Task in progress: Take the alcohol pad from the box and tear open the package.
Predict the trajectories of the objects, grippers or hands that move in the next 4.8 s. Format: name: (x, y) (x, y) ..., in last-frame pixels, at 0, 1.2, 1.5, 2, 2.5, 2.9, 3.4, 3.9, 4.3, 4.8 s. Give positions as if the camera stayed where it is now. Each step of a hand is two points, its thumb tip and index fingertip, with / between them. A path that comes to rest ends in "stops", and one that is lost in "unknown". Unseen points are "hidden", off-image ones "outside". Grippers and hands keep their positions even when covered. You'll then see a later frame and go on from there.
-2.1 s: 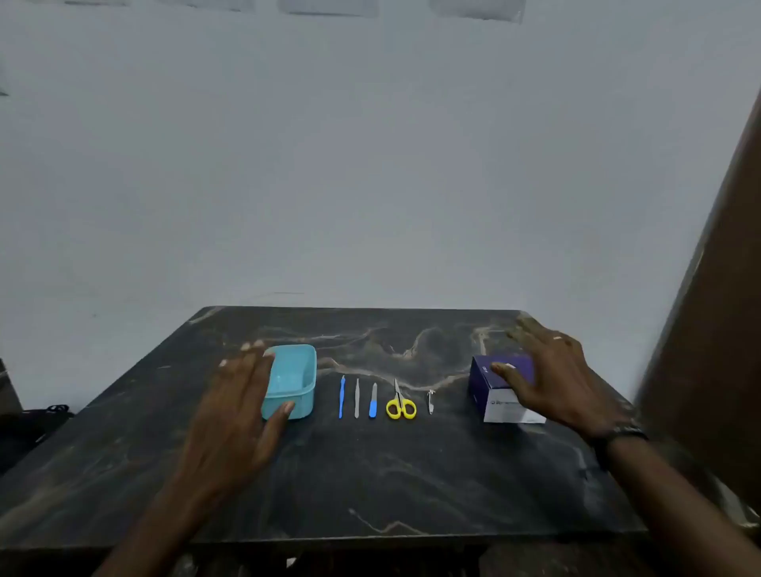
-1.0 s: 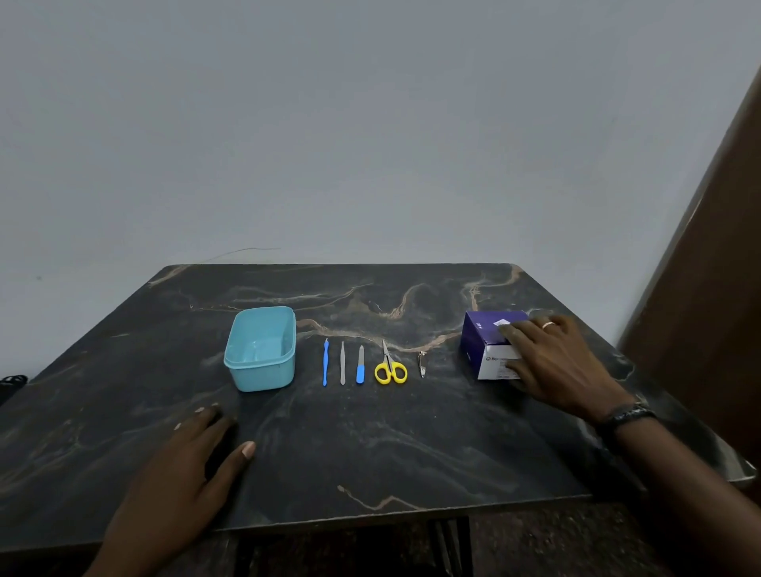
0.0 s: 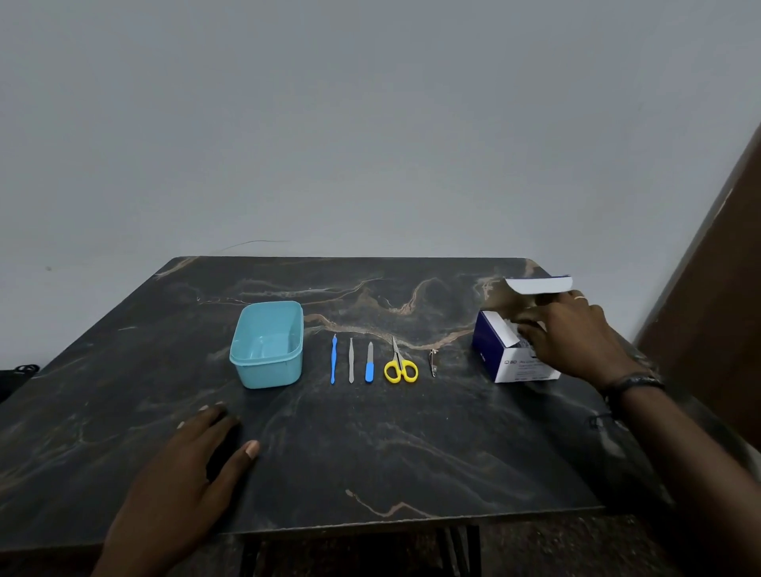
white printed alcohol pad wrapper: hidden (542, 327) (553, 362) (351, 448) (339, 446) (338, 452) (340, 450) (340, 449) (338, 453) (337, 455)
left hand: (250, 455)/(238, 427) (254, 450)/(240, 425) (251, 440)/(240, 420) (345, 449)/(338, 416) (333, 438)/(339, 422) (332, 441)/(342, 421) (332, 440)/(340, 422) (332, 441)/(340, 424) (334, 446)/(338, 427) (331, 449)/(336, 430)
right hand: (525, 325)/(514, 325) (545, 315)/(556, 331) (555, 348)/(560, 365) (356, 441)/(364, 414) (360, 435)/(362, 421) (356, 447)/(361, 443) (357, 446)/(359, 440) (359, 438)/(352, 444) (357, 439)/(352, 449) (375, 431)/(372, 434)

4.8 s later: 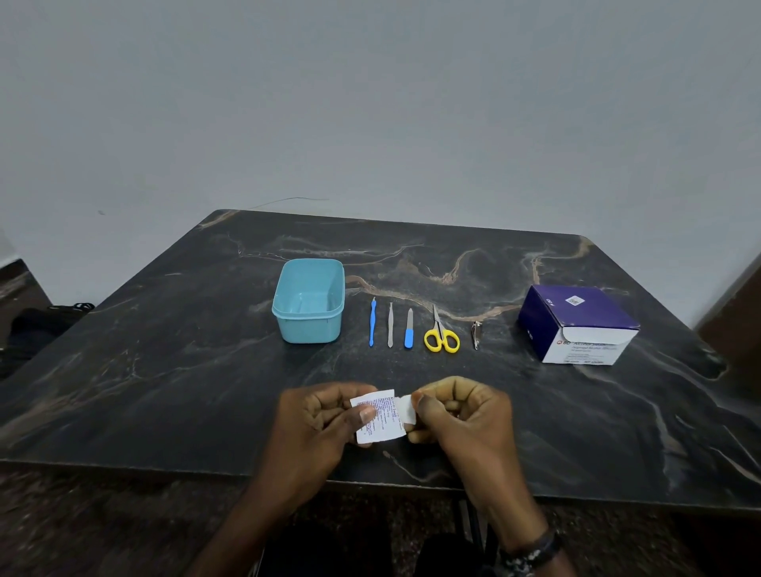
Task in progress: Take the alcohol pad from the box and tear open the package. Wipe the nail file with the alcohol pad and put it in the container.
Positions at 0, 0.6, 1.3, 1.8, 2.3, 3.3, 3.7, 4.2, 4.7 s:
white printed alcohol pad wrapper: (377, 416) (377, 419) (486, 272) (486, 279) stops
small white alcohol pad: (407, 409) hidden hidden hidden (460, 302) (453, 306) (462, 289) (467, 283) (465, 292)
blue cuticle pusher: (372, 321) (372, 321) (372, 321) (372, 321) (372, 321) (428, 292) (448, 307) (450, 309) (449, 313)
left hand: (371, 410)/(377, 392) (371, 407)/(380, 392) (362, 399)/(371, 392) (367, 391)/(373, 391) (373, 320)/(366, 321) (422, 294)/(422, 311) (440, 319)/(441, 331) (439, 322)/(441, 334) (439, 327)/(442, 337)
right hand: (417, 397)/(414, 400) (388, 394)/(392, 415) (493, 257)/(497, 261) (508, 245)/(509, 239) (457, 300)/(457, 292) (454, 307)/(458, 298) (472, 288)/(466, 282) (472, 291)/(477, 270) (467, 288)/(456, 290)

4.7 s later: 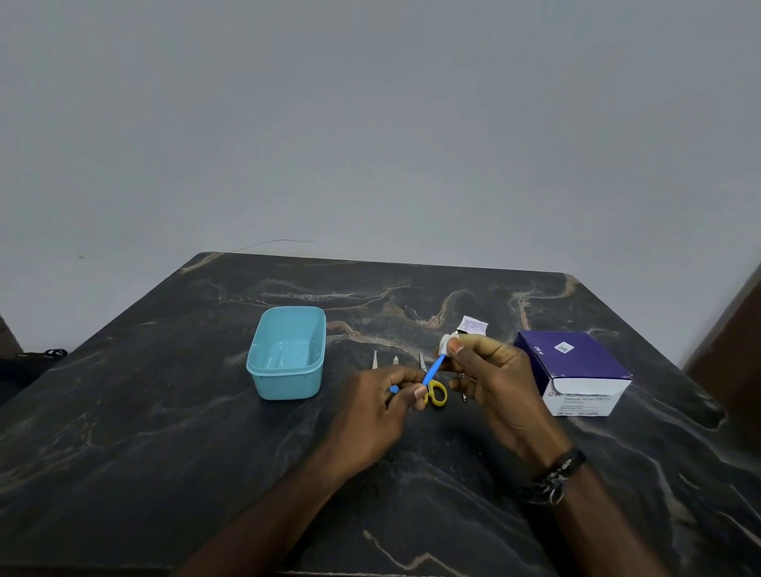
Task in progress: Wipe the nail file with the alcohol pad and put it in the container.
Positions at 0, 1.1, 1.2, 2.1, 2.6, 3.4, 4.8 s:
small white alcohol pad: (449, 345) (457, 340) (451, 342) (437, 352) (448, 345) (445, 347) (428, 356)
blue cuticle pusher: (433, 370) (428, 361) (426, 361) (426, 371) (431, 373) (429, 374) (405, 360)
left hand: (424, 382)/(428, 393) (421, 381)/(427, 380) (423, 381)/(426, 379) (427, 388)/(426, 387) (432, 391)/(432, 390) (428, 384)/(433, 398) (405, 357)/(405, 354)
right hand: (452, 341)/(440, 343) (460, 340)/(452, 337) (454, 342)/(444, 338) (439, 351)/(431, 354) (450, 347)/(441, 345) (447, 347)/(439, 345) (438, 366)/(428, 355)

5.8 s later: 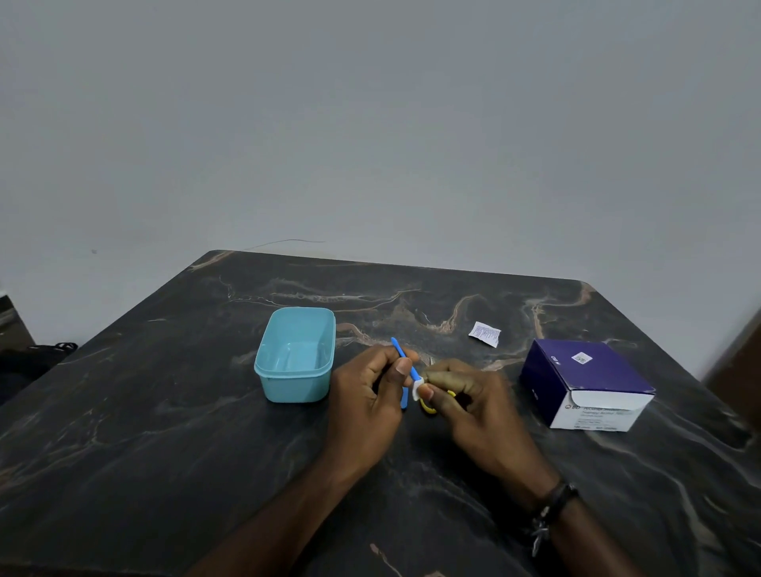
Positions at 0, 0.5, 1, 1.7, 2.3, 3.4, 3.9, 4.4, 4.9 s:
small white alcohol pad: (420, 390) (419, 397) (449, 357) (450, 356) (457, 353) (480, 345) (434, 373) (433, 381) (423, 396)
blue cuticle pusher: (411, 370) (419, 386) (453, 352) (451, 358) (452, 365) (456, 367) (401, 350) (397, 354) (396, 363)
left hand: (408, 355)/(418, 370) (420, 363)/(433, 363) (439, 385)/(434, 377) (439, 397)/(439, 394) (437, 400)/(434, 395) (431, 391)/(429, 390) (371, 332)/(382, 349) (365, 332)/(377, 341) (376, 333)/(381, 338)
right hand: (420, 383)/(410, 397) (417, 386)/(408, 398) (451, 355)/(437, 356) (450, 354)/(438, 360) (458, 351)/(446, 358) (482, 342)/(470, 341) (431, 371)/(423, 381) (432, 379)/(432, 389) (419, 391)/(419, 400)

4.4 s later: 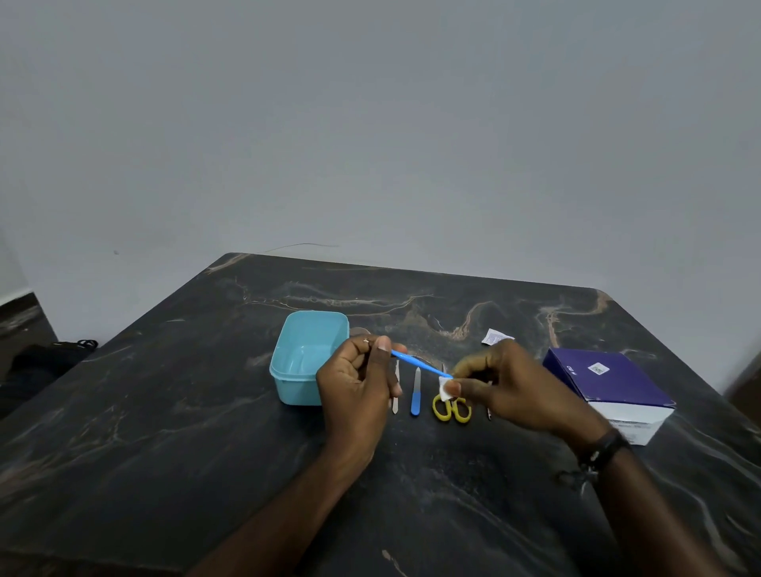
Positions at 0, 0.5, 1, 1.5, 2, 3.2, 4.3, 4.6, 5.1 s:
small white alcohol pad: (447, 388) (437, 402) (423, 420) (423, 418) (422, 396) (445, 359) (492, 327) (510, 323) (497, 328)
blue cuticle pusher: (411, 360) (410, 369) (411, 382) (418, 391) (424, 402) (456, 340) (468, 367) (406, 297) (379, 319)
left hand: (380, 337)/(392, 346) (391, 338)/(396, 343) (400, 345)/(404, 344) (407, 348)/(414, 354) (415, 354)/(422, 362) (441, 370)/(432, 369) (453, 401)/(447, 406) (398, 338)/(395, 348) (314, 364)/(306, 364)
right hand: (445, 386)/(446, 396) (432, 397)/(432, 407) (422, 413)/(421, 427) (422, 413)/(420, 424) (421, 394)/(415, 404) (444, 353)/(440, 370) (490, 323)/(482, 331) (510, 317)/(500, 326) (496, 323)/(487, 333)

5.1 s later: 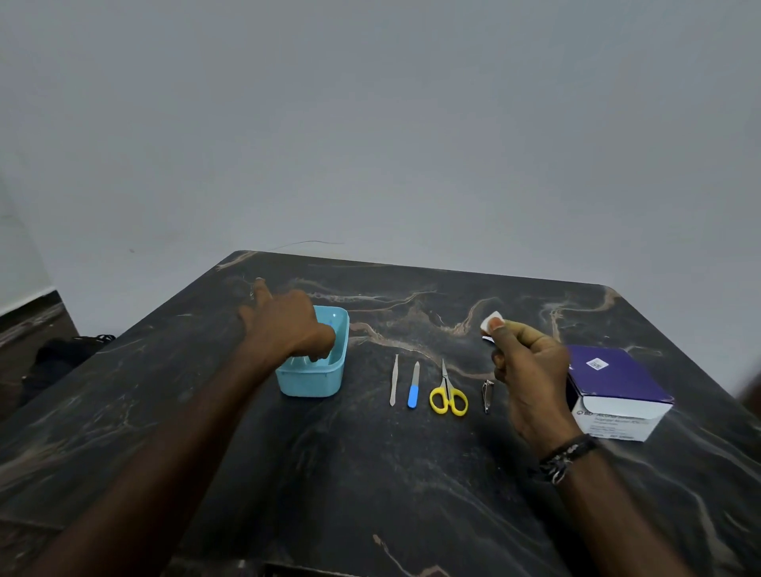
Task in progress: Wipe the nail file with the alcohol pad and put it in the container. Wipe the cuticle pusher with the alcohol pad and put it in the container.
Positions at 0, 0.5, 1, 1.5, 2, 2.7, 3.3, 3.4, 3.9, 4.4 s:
small white alcohol pad: (492, 322) (478, 328) (475, 329) (468, 333) (463, 337) (462, 334) (464, 334) (471, 331) (474, 328) (467, 334)
blue cuticle pusher: (375, 313) (353, 333) (334, 350) stops
silver metal tweezers: (394, 381) (394, 381) (409, 369) (424, 357) (440, 344) (443, 351) (451, 357) (455, 356) (458, 352) (457, 350)
left hand: (313, 356)/(305, 356) (313, 347)/(302, 341) (411, 353)/(404, 360) (397, 368)/(391, 367) (437, 335)/(442, 338) (439, 352)/(447, 345) (449, 365)/(446, 354) (451, 370)/(447, 359) (447, 366)/(447, 364) (448, 366)/(448, 354)
right hand: (492, 318)/(482, 327) (480, 323)/(471, 331) (477, 323)/(469, 330) (469, 328)/(461, 332) (466, 333)/(458, 333) (467, 337)/(456, 332) (466, 335)/(458, 335) (470, 330)/(463, 332) (476, 327)/(468, 330) (467, 335)/(462, 338)

